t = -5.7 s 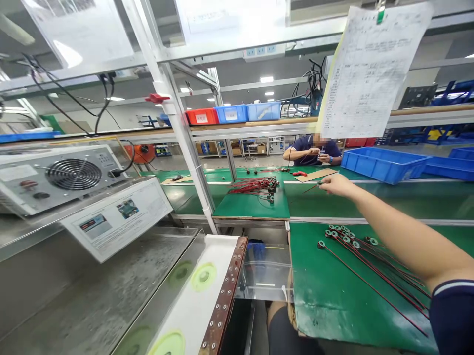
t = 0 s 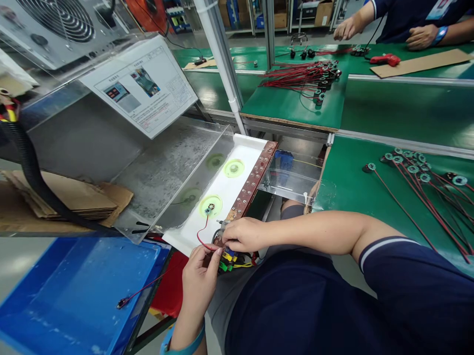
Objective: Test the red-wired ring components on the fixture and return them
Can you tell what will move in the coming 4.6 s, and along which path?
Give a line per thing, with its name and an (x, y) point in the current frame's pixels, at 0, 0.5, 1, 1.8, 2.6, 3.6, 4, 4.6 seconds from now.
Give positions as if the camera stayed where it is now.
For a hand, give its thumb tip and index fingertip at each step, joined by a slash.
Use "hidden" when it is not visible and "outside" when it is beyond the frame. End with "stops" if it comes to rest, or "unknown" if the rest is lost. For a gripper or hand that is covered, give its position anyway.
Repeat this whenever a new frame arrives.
right hand: (226, 244)/(225, 246) (229, 222)/(228, 225) stops

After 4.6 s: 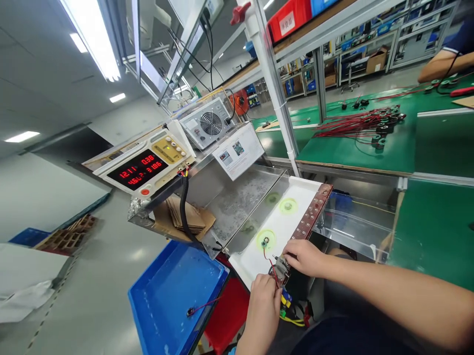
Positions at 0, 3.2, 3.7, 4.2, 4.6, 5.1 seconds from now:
ring component with red wire: (265, 242) (377, 142) stops
ring component with red wire: hidden outside outside outside (253, 219) (251, 243)
right hand: (287, 257)/(284, 260) outside outside outside (268, 214)/(256, 214) (267, 240)/(264, 240)

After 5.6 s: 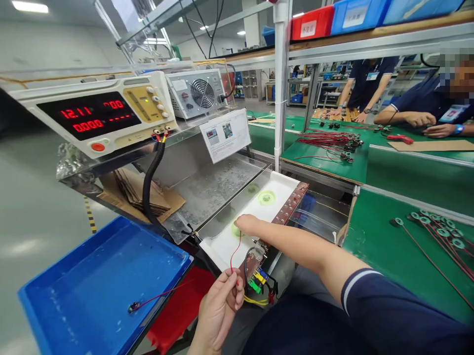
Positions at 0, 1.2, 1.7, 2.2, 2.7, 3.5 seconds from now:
ring component with red wire: (238, 226) (267, 222) (263, 223) (263, 222) (264, 223) (259, 222)
left hand: (237, 273)/(239, 272) (269, 252)/(262, 254) (267, 263)/(258, 269) (259, 268)/(255, 275) stops
right hand: (245, 230)/(242, 230) (266, 256)/(265, 260) (262, 268)/(263, 271) (264, 254)/(262, 258) (266, 248)/(262, 253) (272, 222)/(269, 221)

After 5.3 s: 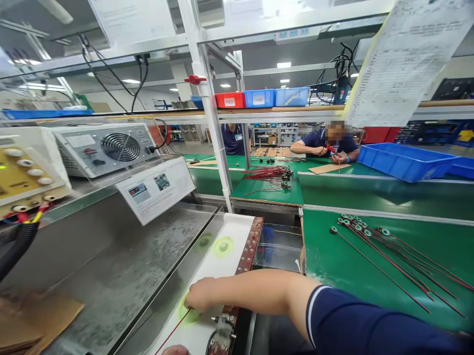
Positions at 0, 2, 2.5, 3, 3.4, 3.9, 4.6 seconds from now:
ring component with red wire: (190, 304) (289, 187) stops
ring component with red wire: (333, 230) (333, 230) (333, 230) (309, 244) (208, 266) (193, 308) (205, 297)
right hand: (195, 314)/(196, 311) (288, 190)/(290, 189) (314, 205)/(312, 202) (313, 250)/(306, 247) (211, 277)/(205, 266) (197, 313)/(192, 314) (239, 281)/(234, 281)

